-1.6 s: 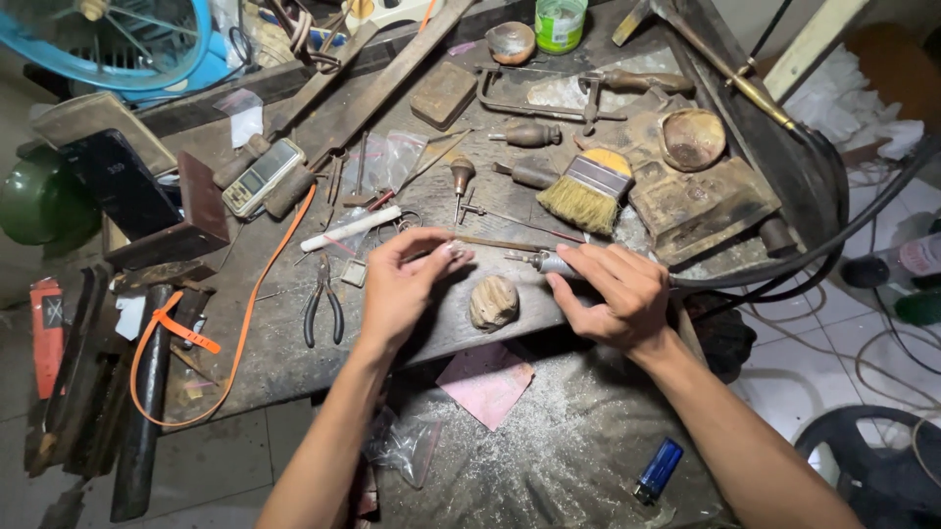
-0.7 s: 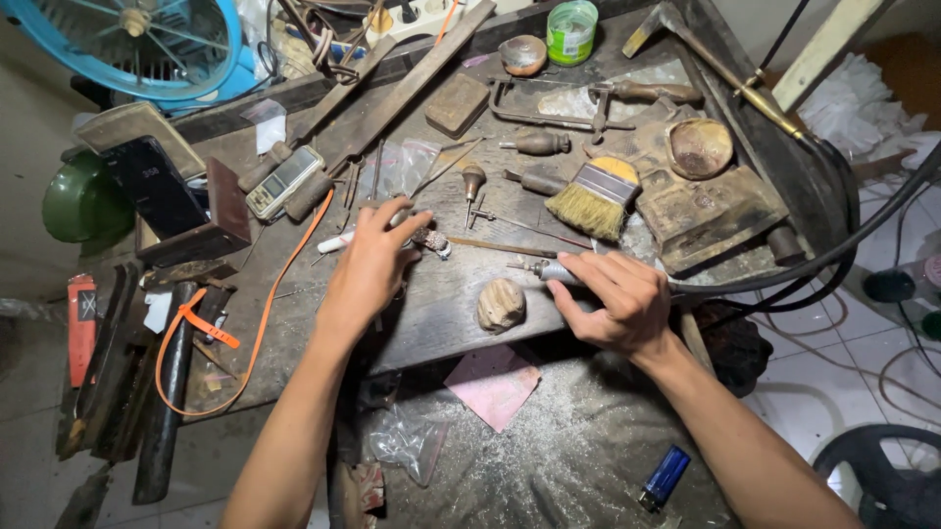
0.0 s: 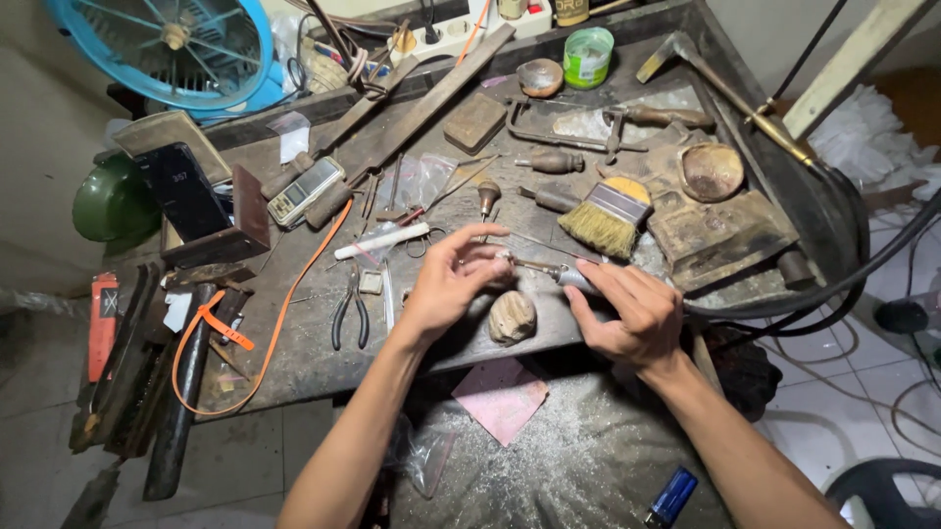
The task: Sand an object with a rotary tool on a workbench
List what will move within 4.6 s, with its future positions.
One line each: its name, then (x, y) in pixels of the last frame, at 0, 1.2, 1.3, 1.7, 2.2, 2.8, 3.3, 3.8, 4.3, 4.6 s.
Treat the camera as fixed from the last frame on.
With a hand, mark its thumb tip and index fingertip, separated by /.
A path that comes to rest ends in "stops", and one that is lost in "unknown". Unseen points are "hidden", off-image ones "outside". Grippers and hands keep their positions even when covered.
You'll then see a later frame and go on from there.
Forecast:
small silver ring: (503, 260) (523, 272) stops
left hand: (506, 266)/(504, 230) (521, 280)/(529, 256) (520, 279)/(529, 255) (520, 279)/(530, 256) (520, 279)/(530, 256) (523, 282)/(531, 252) (525, 278)/(522, 239) (526, 281)/(529, 256) stops

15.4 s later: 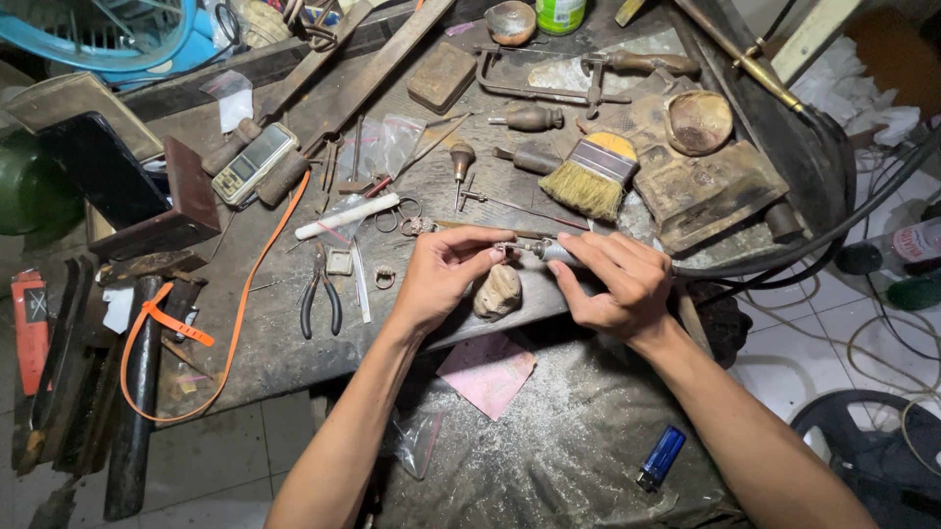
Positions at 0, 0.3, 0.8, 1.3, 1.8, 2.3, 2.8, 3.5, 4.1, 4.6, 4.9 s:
left hand: (503, 250)/(509, 226) (501, 252)/(508, 227) (502, 253)/(510, 231) (501, 253)/(509, 230) (499, 250)/(497, 223) (501, 256)/(474, 207) (501, 252)/(486, 219) (500, 252)/(506, 225) stops

